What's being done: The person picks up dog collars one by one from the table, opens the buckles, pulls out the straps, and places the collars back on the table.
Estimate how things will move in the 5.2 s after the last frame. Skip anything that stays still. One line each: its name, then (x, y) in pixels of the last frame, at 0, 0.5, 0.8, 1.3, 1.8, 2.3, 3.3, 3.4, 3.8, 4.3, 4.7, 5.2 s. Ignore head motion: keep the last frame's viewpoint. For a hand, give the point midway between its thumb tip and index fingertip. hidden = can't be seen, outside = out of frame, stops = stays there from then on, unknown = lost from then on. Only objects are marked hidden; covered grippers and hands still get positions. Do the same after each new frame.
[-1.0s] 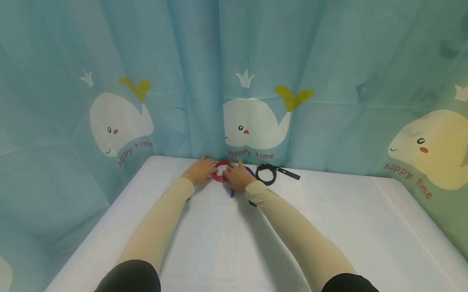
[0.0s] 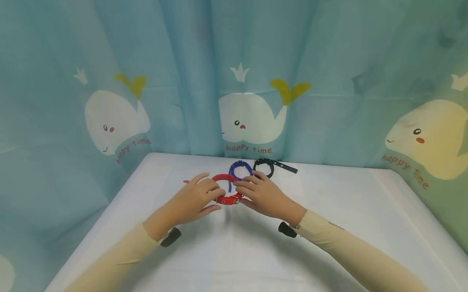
red dog collar: (227, 189) (254, 197) (261, 196) (258, 201) (260, 198) (257, 196) (256, 194) (254, 194) (258, 210) (263, 204) (262, 203) (256, 203)
left hand: (222, 203) (253, 202) (259, 203) (257, 202) (255, 201) (251, 199) (245, 199) (248, 201) (255, 212) (256, 207) (252, 202) (253, 204)
right hand: (237, 197) (258, 202) (264, 198) (263, 202) (265, 200) (268, 201) (268, 216) (266, 220) (269, 209) (268, 208) (269, 205) (265, 205)

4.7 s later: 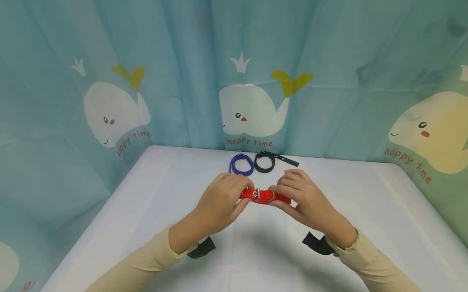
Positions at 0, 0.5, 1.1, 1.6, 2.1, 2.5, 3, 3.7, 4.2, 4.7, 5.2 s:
right hand: (269, 198) (265, 198) (258, 195) (259, 194) (263, 194) (265, 197) (264, 199) (264, 194) (264, 198) (264, 196) (261, 192)

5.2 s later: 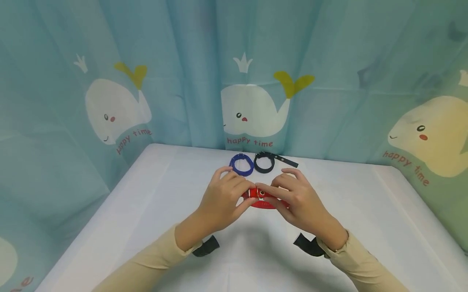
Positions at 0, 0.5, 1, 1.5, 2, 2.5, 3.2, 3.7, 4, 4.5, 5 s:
red dog collar: (260, 196) (264, 197) (262, 192) (264, 198) (266, 198) (253, 212) (252, 208) (242, 186) (246, 185) (244, 200) (244, 200)
left hand: (256, 195) (259, 195) (254, 194) (258, 196) (257, 194) (243, 190) (252, 196) (239, 187) (220, 186) (201, 199) (199, 202)
right hand: (262, 192) (269, 197) (269, 193) (270, 196) (273, 194) (293, 190) (267, 193) (286, 188) (297, 190) (299, 204) (305, 208)

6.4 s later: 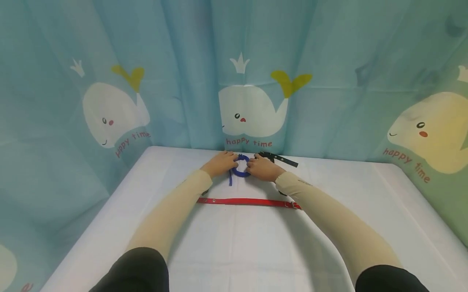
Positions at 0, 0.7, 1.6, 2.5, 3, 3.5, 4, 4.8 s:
blue dog collar: (241, 166) (246, 172) (252, 171) (254, 172) (255, 175) stops
left hand: (235, 167) (236, 177) (246, 176) (246, 174) (250, 174) (251, 173) (250, 174) (249, 178)
right hand: (251, 172) (259, 179) (259, 184) (260, 177) (259, 176) stops

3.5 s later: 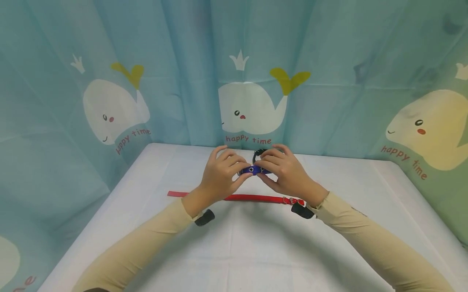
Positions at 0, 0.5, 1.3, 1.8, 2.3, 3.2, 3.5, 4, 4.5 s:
blue dog collar: (253, 170) (253, 170) (251, 172) (251, 176) (250, 173) (255, 179) stops
left hand: (250, 170) (249, 171) (248, 174) (251, 176) (253, 173) (251, 182) (246, 179) stops
right hand: (256, 171) (256, 171) (255, 172) (256, 176) (259, 172) (257, 183) (264, 180) stops

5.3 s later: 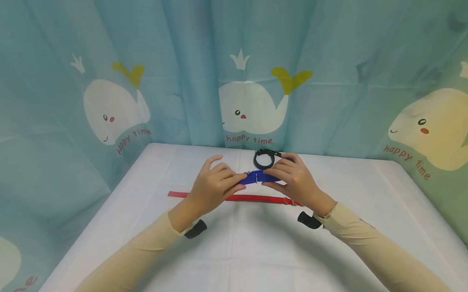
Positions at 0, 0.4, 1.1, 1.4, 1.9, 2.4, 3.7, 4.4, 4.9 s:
blue dog collar: (258, 177) (258, 175) (258, 183) (256, 183) (258, 192) (254, 196) (257, 195) (260, 200) (261, 197)
left hand: (244, 181) (252, 199) (244, 185) (242, 191) (252, 192) (253, 199) (257, 195) (257, 200) (253, 201)
right hand: (265, 179) (265, 178) (262, 193) (266, 190) (262, 196) (262, 199) (260, 198) (264, 202) (267, 201)

